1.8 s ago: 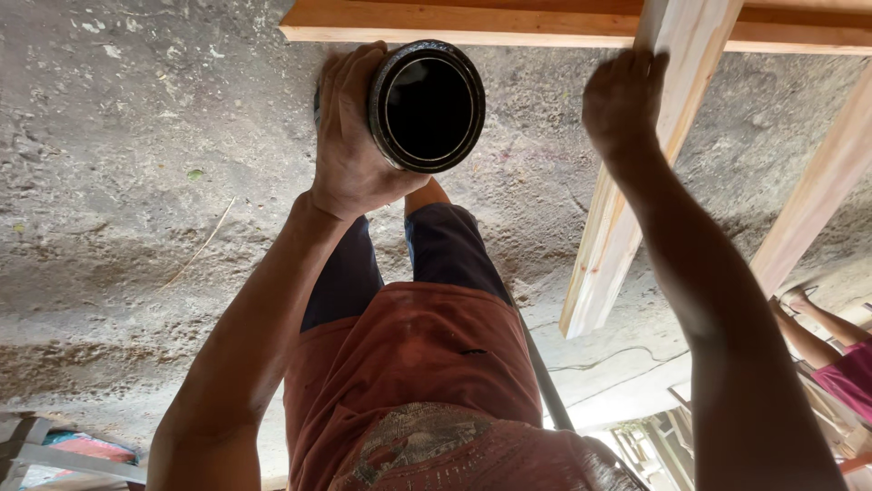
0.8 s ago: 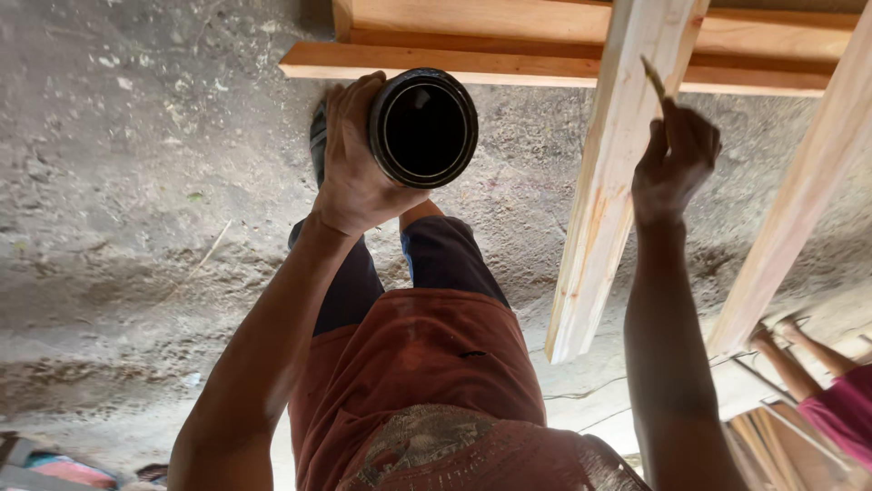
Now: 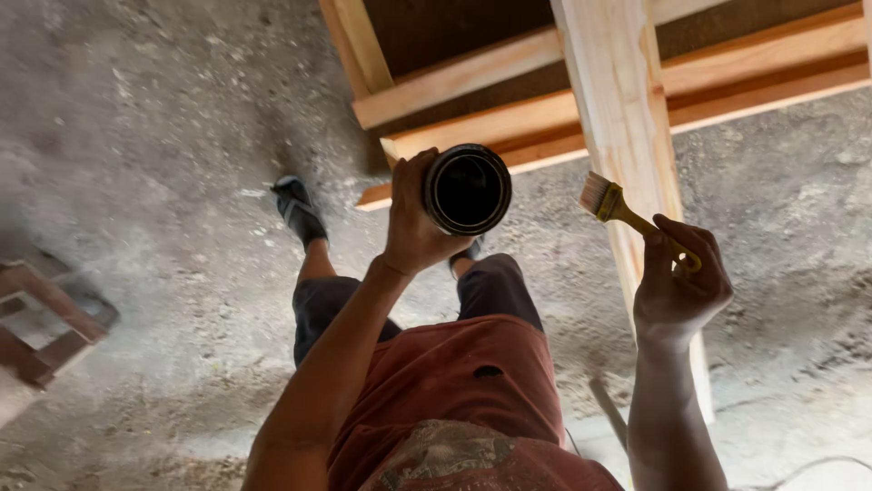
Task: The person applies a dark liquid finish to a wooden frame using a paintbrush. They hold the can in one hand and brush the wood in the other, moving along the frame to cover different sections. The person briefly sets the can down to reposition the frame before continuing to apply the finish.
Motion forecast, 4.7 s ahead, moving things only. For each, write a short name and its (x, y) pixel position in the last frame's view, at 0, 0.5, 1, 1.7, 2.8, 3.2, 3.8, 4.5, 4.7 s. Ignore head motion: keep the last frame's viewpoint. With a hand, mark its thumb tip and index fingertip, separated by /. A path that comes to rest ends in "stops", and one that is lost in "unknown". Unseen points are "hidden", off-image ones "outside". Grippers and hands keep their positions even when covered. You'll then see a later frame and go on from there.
open can of dark wood finish: (466, 190) (354, 124) (410, 67) outside outside outside outside outside outside
yellow-handled paintbrush: (632, 220) (357, 134) (514, 151) (618, 21) outside outside outside outside outside
left hand: (478, 219)/(435, 157) (366, 160)/(327, 68) (432, 112)/(391, 6) outside outside outside outside outside outside
right hand: (660, 231)/(662, 223) (359, 117)/(355, 110) (547, 168)/(544, 157) (598, 31)/(615, 17) outside outside outside outside outside

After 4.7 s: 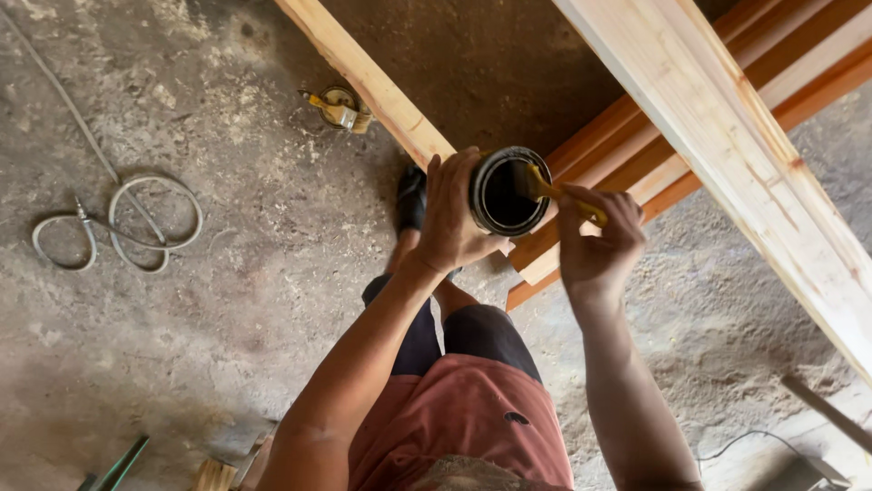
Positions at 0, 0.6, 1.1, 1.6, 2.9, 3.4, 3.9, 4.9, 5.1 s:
open can of dark wood finish: (508, 192) (574, 171) (512, 142) (384, 96) (291, 92) (275, 84) (281, 87) (295, 80) (311, 88)
yellow-handled paintbrush: (556, 195) (642, 229) (683, 147) hidden hidden outside outside outside (620, 60)
left hand: (513, 226)/(474, 156) (569, 208)/(558, 124) (521, 180)/(483, 97) (412, 134)/(346, 59) (335, 113)/(238, 75) (321, 101)/(217, 72) (326, 107)/(223, 74) (334, 105)/(235, 56) (347, 118)/(256, 63)
right hand: (561, 195)/(565, 189) (676, 247)/(672, 240) (697, 156)/(696, 152) (565, 15)/(560, 10) outside (524, 27)/(537, 25) unknown

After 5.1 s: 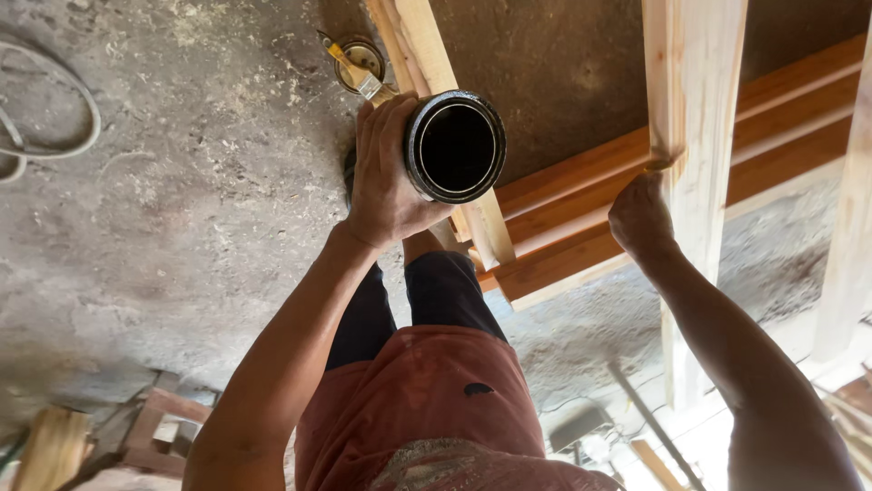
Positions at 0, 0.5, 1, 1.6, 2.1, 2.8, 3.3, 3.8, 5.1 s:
open can of dark wood finish: (455, 147) (488, 194) (526, 256) (546, 285) (569, 287) (573, 290) (567, 290) (565, 294) (586, 369)
yellow-handled paintbrush: (661, 165) (662, 218) (669, 237) (656, 220) (662, 244) (673, 272) (675, 254) hidden (632, 313)
left hand: (471, 181)/(411, 103) (491, 227)/(468, 153) (526, 281)/(515, 229) (546, 303)/(539, 265) (562, 304)/(564, 268) (565, 313)/(566, 272) (553, 310)/(557, 270) (561, 314)/(563, 273) (574, 390)/(594, 351)
right hand: (624, 194)/(632, 187) (626, 238)/(637, 225) (677, 249)/(673, 241) (669, 247)/(659, 248) (667, 275)/(660, 270) (678, 291)/(669, 286) (686, 268)/(675, 264) (662, 241)/(655, 232) (634, 323)/(625, 319)

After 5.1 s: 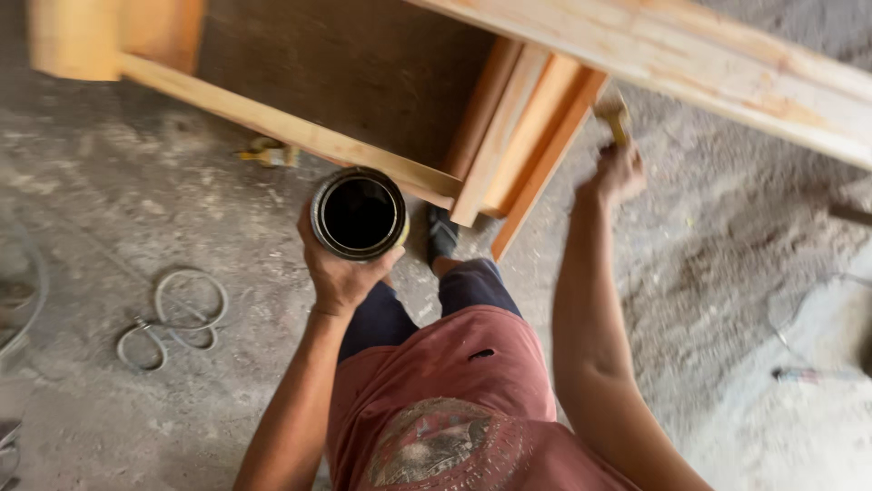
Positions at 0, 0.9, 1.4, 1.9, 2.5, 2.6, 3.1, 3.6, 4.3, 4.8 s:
open can of dark wood finish: (358, 214) outside outside outside outside outside outside outside outside outside
yellow-handled paintbrush: (619, 127) (511, 173) (260, 233) outside outside outside outside outside outside outside
left hand: (395, 242)/(315, 192) outside outside outside outside outside outside outside outside outside
right hand: (632, 134)/(618, 140) (543, 173)/(538, 177) (287, 235)/(284, 244) outside outside outside outside outside outside outside

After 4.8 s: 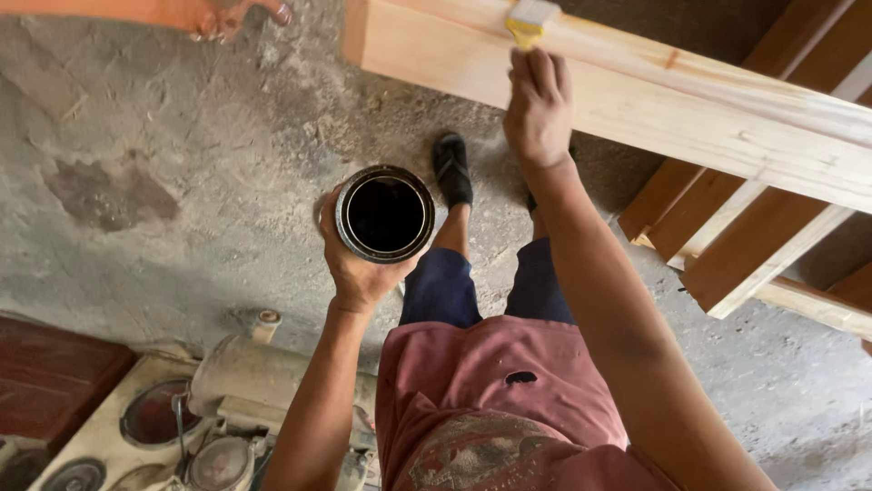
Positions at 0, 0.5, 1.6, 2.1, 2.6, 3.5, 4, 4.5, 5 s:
open can of dark wood finish: (384, 214) (354, 216) (332, 216) (319, 221) (331, 220) (559, 175) (661, 185) (683, 182) (711, 188)
yellow-handled paintbrush: (526, 37) (397, 11) hidden hidden hidden (583, 190) (768, 228) (835, 148) outside
left hand: (425, 237)/(338, 193) (395, 238)/(333, 188) (368, 228)/(287, 194) (355, 229)/(276, 202) (367, 229)/(288, 197) (555, 199)/(533, 134) (646, 220)/(658, 145) (677, 228)/(688, 142) (702, 234)/(718, 148)
right hand: (519, 74)/(515, 54) outside unknown

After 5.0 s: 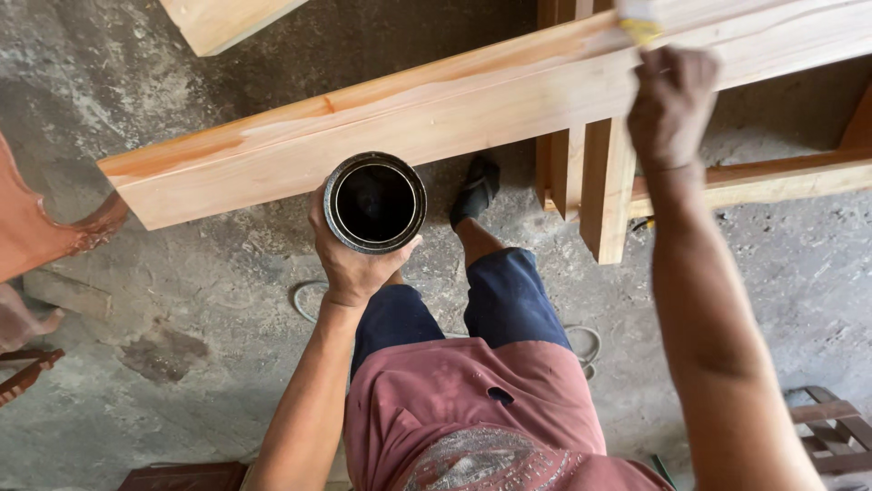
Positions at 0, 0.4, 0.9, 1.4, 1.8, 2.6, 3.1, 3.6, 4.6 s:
open can of dark wood finish: (373, 203) (416, 185) (403, 199) (281, 317) (281, 349) (327, 376) (318, 386) (304, 388) (274, 391)
yellow-handled paintbrush: (642, 35) (611, 48) (731, 122) (429, 229) (393, 178) (413, 159) (286, 179) (254, 179) (215, 182)
left hand: (417, 235)/(330, 180) (454, 223)/(373, 159) (440, 237)/(362, 175) (323, 326)/(235, 309) (317, 350)/(241, 353) (350, 368)/(300, 388) (341, 375)/(295, 399) (329, 378)/(283, 401) (299, 381)/(254, 404)
right hand: (646, 70)/(639, 51) (636, 68)/(634, 60) (740, 138)/(737, 126) (444, 237)/(438, 226) (415, 193)/(415, 196) (441, 190)/(436, 182) (322, 193)/(323, 185) (304, 194)/(303, 189) (257, 201)/(261, 192)

